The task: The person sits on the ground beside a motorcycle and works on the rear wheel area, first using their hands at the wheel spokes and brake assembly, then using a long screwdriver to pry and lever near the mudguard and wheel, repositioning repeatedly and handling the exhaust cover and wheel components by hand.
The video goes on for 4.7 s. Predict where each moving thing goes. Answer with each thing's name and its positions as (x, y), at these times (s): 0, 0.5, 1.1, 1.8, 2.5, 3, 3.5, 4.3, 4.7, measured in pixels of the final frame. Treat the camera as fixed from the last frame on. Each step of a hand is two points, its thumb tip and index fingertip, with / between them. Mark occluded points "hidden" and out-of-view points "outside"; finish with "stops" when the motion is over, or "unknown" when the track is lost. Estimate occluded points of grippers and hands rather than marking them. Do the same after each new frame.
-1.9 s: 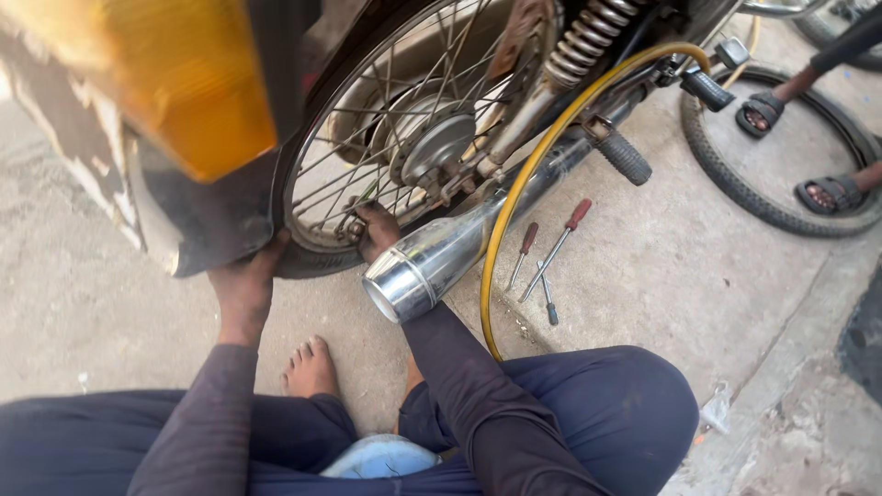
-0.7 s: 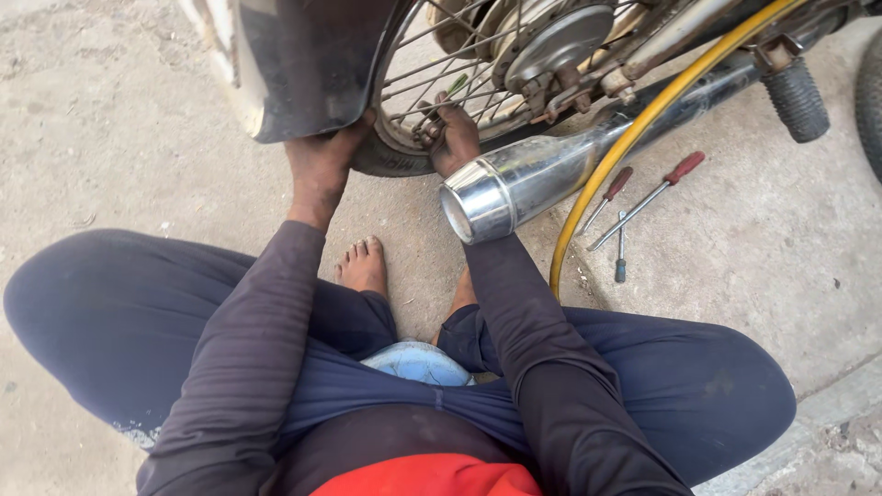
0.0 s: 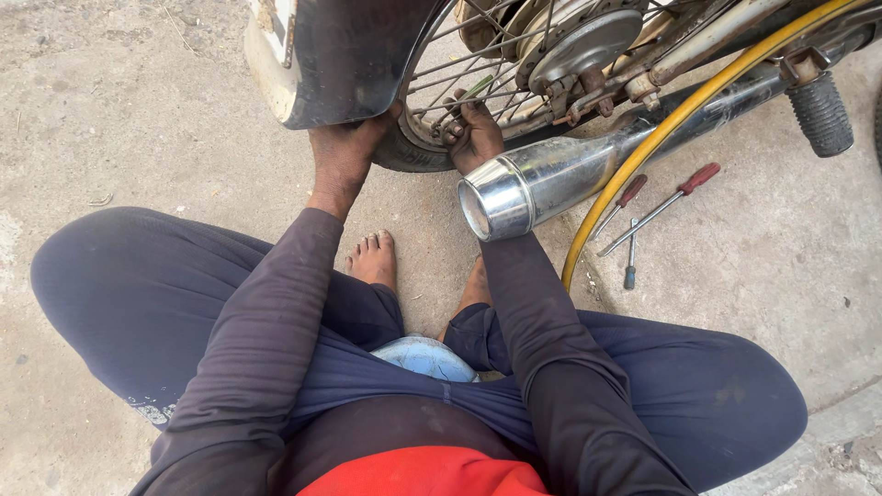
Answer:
small green-handled screwdriver: (477, 88) (478, 85) (477, 85) (476, 84) (473, 81) hidden hidden (393, 103) (393, 103)
spoked motorcycle rear wheel: (571, 41) (571, 41) (571, 41) (571, 41) (571, 41) (571, 41) (574, 42) (553, 58) (553, 58)
left hand: (396, 111)/(373, 88) (401, 105)/(374, 81) (399, 105)/(374, 80) (399, 105)/(375, 82) (404, 101)/(377, 78) (403, 104)/(377, 77) (405, 102)/(383, 73) (240, 214)/(214, 197) (200, 305)/(192, 296)
right hand: (461, 85)/(455, 77) (465, 84)/(454, 78) (465, 76)/(450, 69) (458, 79)/(450, 76) (463, 81)/(453, 74) (468, 85)/(456, 76) (492, 111)/(477, 117) (440, 163)/(449, 158) (404, 181)/(432, 148)

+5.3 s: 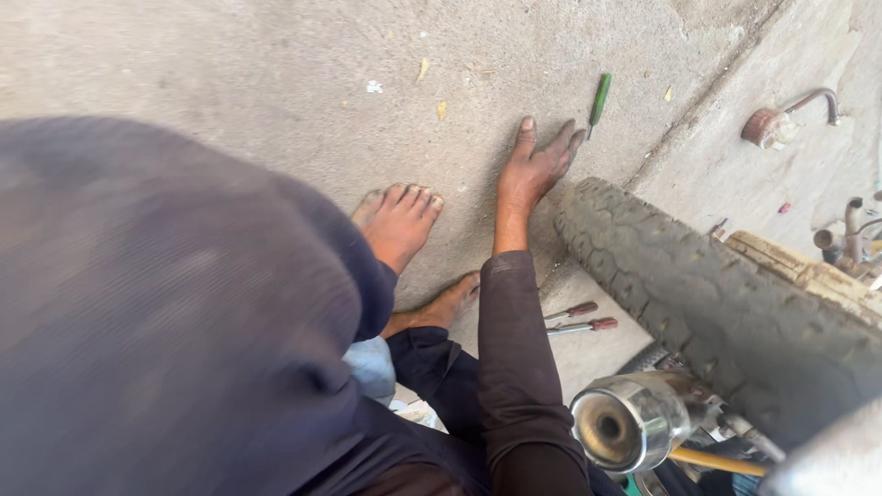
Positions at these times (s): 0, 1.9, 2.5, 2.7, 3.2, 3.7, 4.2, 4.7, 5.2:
small green-handled screwdriver: (599, 103) (599, 103) (599, 103) (599, 103) (522, 117) (540, 116) (524, 162) hidden hidden
left hand: (423, 216)/(439, 184) (514, 183)/(506, 143) (427, 219)/(418, 174) (435, 209)/(431, 165) (430, 207)/(444, 168) (429, 215)/(445, 184) (435, 217)/(441, 176) outside (107, 465)/(43, 322)
right hand: (529, 113)/(581, 114) (580, 145)/(599, 184) (511, 134)/(565, 128) (552, 121)/(600, 150) (515, 116)/(540, 104) (522, 103)/(561, 88) (518, 157)/(530, 149) (509, 173)/(522, 161) (488, 197)/(513, 197)

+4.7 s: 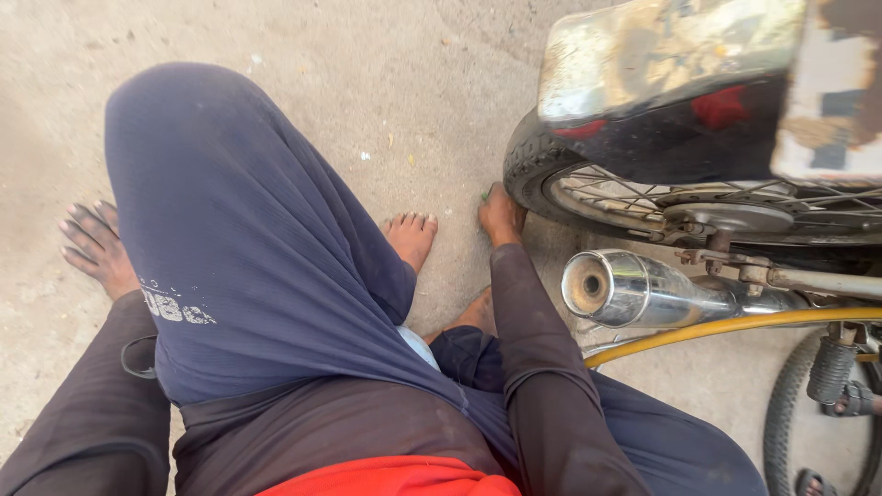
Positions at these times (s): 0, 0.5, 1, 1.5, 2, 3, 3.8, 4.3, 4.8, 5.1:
spoked motorcycle rear wheel: (710, 207) (710, 207) (705, 188) (715, 191) (728, 197) (733, 177) (714, 196) (718, 203) (727, 199) (727, 206)
left hand: (142, 211)/(94, 191) (229, 111)/(219, 63) (559, 146)/(564, 92) (547, 167)/(544, 120) (584, 141)/(601, 78) (584, 147)/(588, 105) (558, 162)/(566, 117) (546, 165)/(544, 130) (566, 151)/(570, 96) (586, 164)/(596, 105)
right hand: (485, 197)/(492, 188) (468, 207)/(495, 211) (427, 246)/(433, 236) (634, 288)/(659, 241) (728, 131)/(718, 102) (807, 144)/(799, 117) (594, 143)/(621, 114) (605, 198)/(635, 152) outside (754, 150)/(759, 133)

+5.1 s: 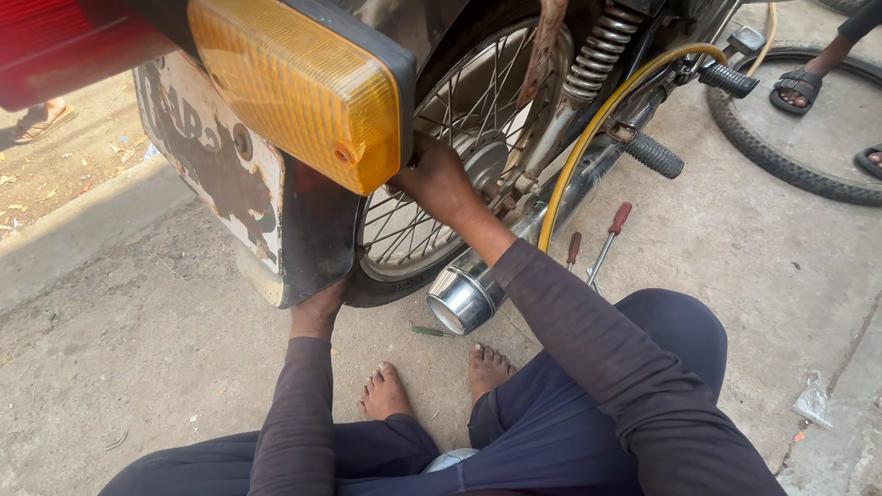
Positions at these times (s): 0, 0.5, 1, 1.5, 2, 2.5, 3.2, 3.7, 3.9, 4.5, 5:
long red-handled screwdriver: (606, 247) (606, 247) (606, 247) (606, 247) (606, 247) (606, 247) (606, 247) (626, 244) (632, 253) (793, 282) (842, 286)
spoked motorcycle rear wheel: (473, 163) (469, 166) (475, 159) (468, 166) (434, 207) (462, 170) (462, 170) (462, 170) (462, 170) (462, 170) (469, 165)
left hand: (363, 255)/(329, 228) (356, 266)/(331, 243) (368, 284)/(327, 260) (370, 267)/(341, 244) (363, 269)/(328, 249) (337, 285)/(283, 260) (332, 289)/(296, 258) (337, 286)/(302, 264) (347, 281)/(311, 258) (360, 261)/(321, 231) (370, 258)/(338, 234)
right hand: (378, 172)/(388, 151) (350, 229)/(357, 211) (394, 214)/(400, 194) (367, 228)/(395, 212) (425, 262)/(425, 229) (658, 213)/(654, 218) (564, 287)/(581, 276) (606, 290)/(611, 291) (619, 294)/(622, 297) (783, 270)/(759, 264) outside/(861, 245)

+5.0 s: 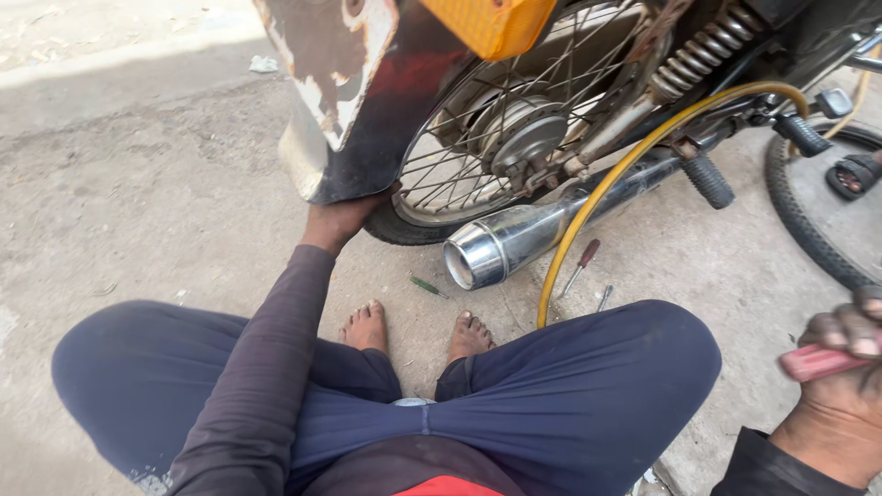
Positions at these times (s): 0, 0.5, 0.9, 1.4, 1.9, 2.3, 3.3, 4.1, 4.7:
long red-handled screwdriver: (848, 355) (878, 233) (662, 233) (605, 205) (619, 164) (605, 141) (682, 217) (604, 205) (595, 226)
left hand: (399, 190)/(374, 159) (394, 223)/(347, 184) (396, 192)/(375, 167) (398, 190)/(373, 164) (395, 186)/(379, 158) (389, 188)/(380, 159) (396, 236)/(353, 191) (398, 198)/(382, 172) (395, 193)/(383, 166)
right hand: outside/(881, 325) (810, 324)/(844, 290) (738, 329)/(751, 278) (678, 264)/(697, 239) (713, 230)/(723, 185) (697, 197)/(704, 154) (754, 272)/(760, 237) (705, 247)/(719, 212) (685, 281)/(696, 243)

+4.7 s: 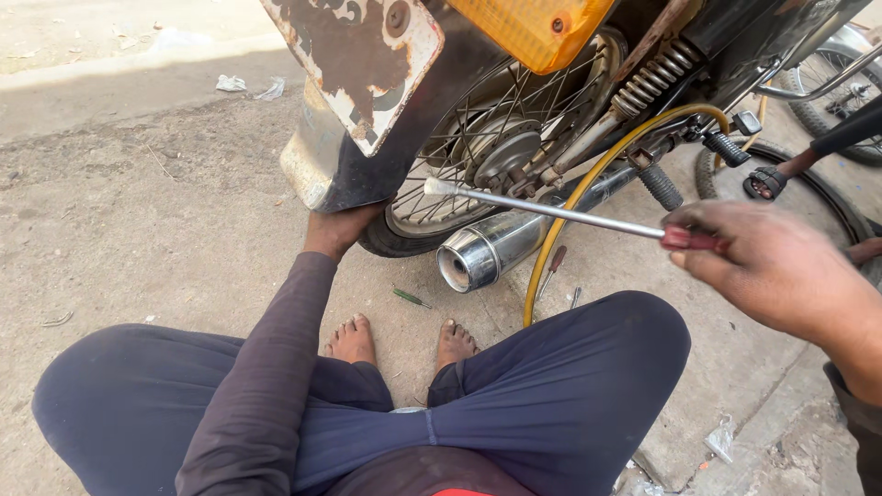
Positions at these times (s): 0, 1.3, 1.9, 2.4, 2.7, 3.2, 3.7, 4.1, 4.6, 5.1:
long red-handled screwdriver: (586, 219) (505, 172) (488, 174) (475, 160) (460, 153) (528, 202) (491, 299) (666, 253) (642, 187) (461, 252)
left hand: (388, 202)/(373, 178) (377, 199)/(364, 161) (384, 192)/(368, 154) (393, 195)/(379, 160) (399, 188)/(372, 148) (395, 193)/(373, 155) (384, 234)/(349, 193) (392, 199)/(372, 174) (391, 210)/(371, 179) (393, 209)/(369, 176)
right hand: (665, 260)/(669, 229) (602, 208)/(593, 164) (556, 214)/(592, 200) (529, 172)/(548, 143) (523, 187)/(534, 162) (622, 270)/(601, 212) (602, 355)/(566, 300) (774, 353)/(774, 294) (738, 245)/(739, 187) (554, 303)/(511, 250)

